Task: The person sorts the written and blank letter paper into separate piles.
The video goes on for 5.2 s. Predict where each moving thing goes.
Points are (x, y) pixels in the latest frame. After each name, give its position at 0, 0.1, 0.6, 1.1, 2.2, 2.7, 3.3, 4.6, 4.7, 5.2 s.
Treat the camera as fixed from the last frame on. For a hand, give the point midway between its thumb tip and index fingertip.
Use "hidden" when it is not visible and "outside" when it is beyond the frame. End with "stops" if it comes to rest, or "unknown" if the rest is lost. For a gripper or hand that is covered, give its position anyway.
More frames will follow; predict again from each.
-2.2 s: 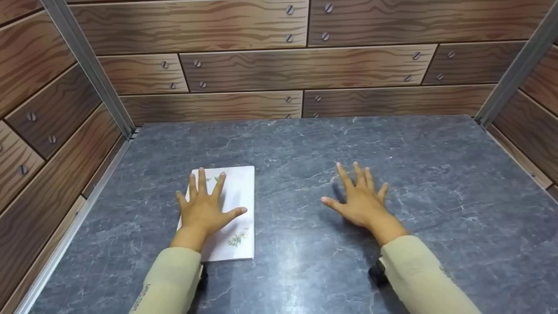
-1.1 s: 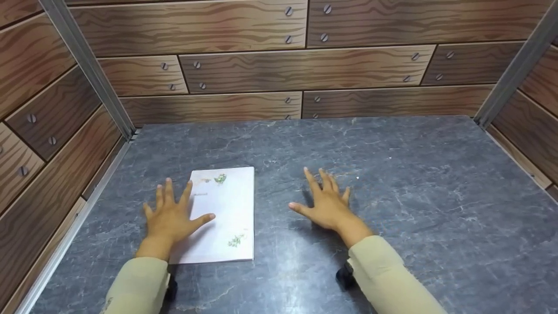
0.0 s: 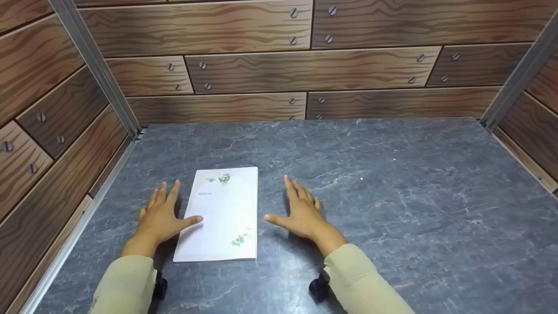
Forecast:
white letter paper with green floral print: (221, 213) (221, 213) (221, 213) (221, 213) (221, 213) (220, 213) (221, 213) (226, 202) (229, 201) (242, 199)
left hand: (200, 202) (200, 202) (198, 202) (198, 203) (199, 207) (197, 206) (194, 203) (203, 201) (204, 200) (216, 198)
right hand: (284, 198) (283, 199) (276, 201) (268, 206) (262, 208) (262, 208) (263, 207) (272, 203) (274, 202) (286, 198)

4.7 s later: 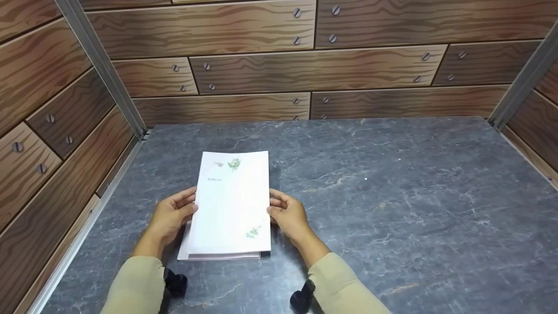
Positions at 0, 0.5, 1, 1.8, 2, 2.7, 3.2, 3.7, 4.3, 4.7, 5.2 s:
white letter paper with green floral print: (233, 201) (246, 198) (261, 196) (286, 198) (292, 198) (299, 204) (302, 206) stops
left hand: (208, 200) (220, 197) (235, 196) (259, 196) (265, 197) (273, 202) (275, 204) (274, 204) (274, 204) (271, 195) (266, 182)
right hand: (277, 202) (289, 198) (304, 198) (329, 199) (333, 199) (341, 203) (343, 204) (347, 204) (349, 204) (349, 194) (344, 180)

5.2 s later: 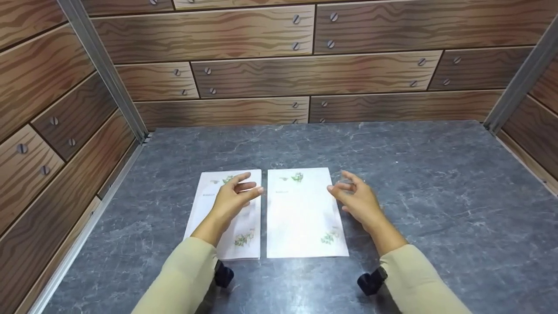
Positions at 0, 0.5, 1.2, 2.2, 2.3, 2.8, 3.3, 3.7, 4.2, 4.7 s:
left hand: (265, 184) (254, 183) (230, 189) (200, 199) (200, 200) (200, 206) stops
right hand: (342, 182) (332, 180) (313, 184) (280, 197) (278, 199) (271, 204) stops

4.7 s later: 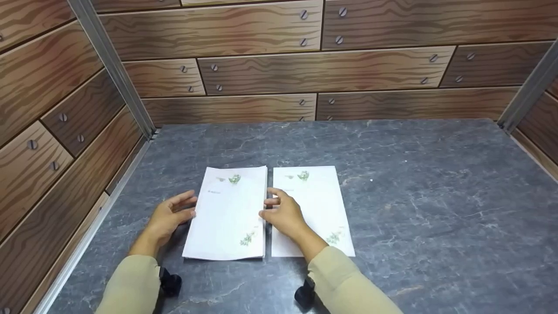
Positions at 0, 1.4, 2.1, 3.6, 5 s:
white letter paper with green floral print: (230, 211) (241, 196) (261, 194) (299, 200) (308, 208)
left hand: (205, 205) (217, 196) (235, 194) (272, 198) (280, 203)
right hand: (273, 203) (286, 195) (305, 192) (340, 199) (349, 204)

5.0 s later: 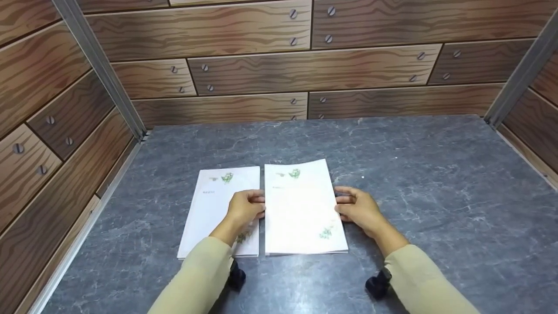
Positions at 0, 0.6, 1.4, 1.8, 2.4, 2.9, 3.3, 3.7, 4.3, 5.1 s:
left hand: (273, 202) (273, 203) (274, 202) (276, 203) (277, 194) (263, 181) (248, 179) (234, 182) (213, 189) (202, 197)
right hand: (342, 201) (343, 201) (343, 197) (342, 195) (331, 183) (318, 175) (306, 175) (297, 178) (282, 186) (268, 196)

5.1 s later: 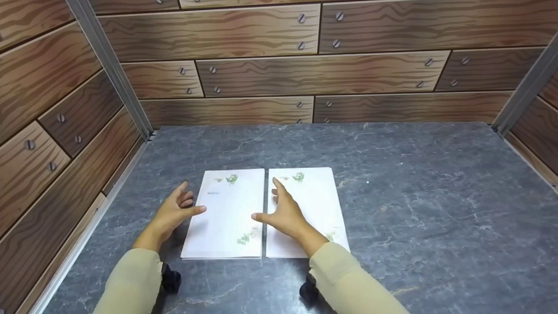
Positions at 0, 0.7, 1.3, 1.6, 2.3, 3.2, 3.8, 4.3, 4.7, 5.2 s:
white letter paper with green floral print: (228, 212) (228, 212) (228, 212) (228, 212) (226, 213) (231, 203) (249, 196) (269, 197) (284, 197) (296, 202)
left hand: (206, 197) (205, 203) (205, 202) (204, 202) (205, 203) (208, 200) (225, 196) (244, 195) (258, 195) (270, 198)
right hand: (272, 199) (269, 205) (268, 205) (268, 205) (269, 203) (275, 200) (293, 195) (311, 195) (326, 196) (337, 199)

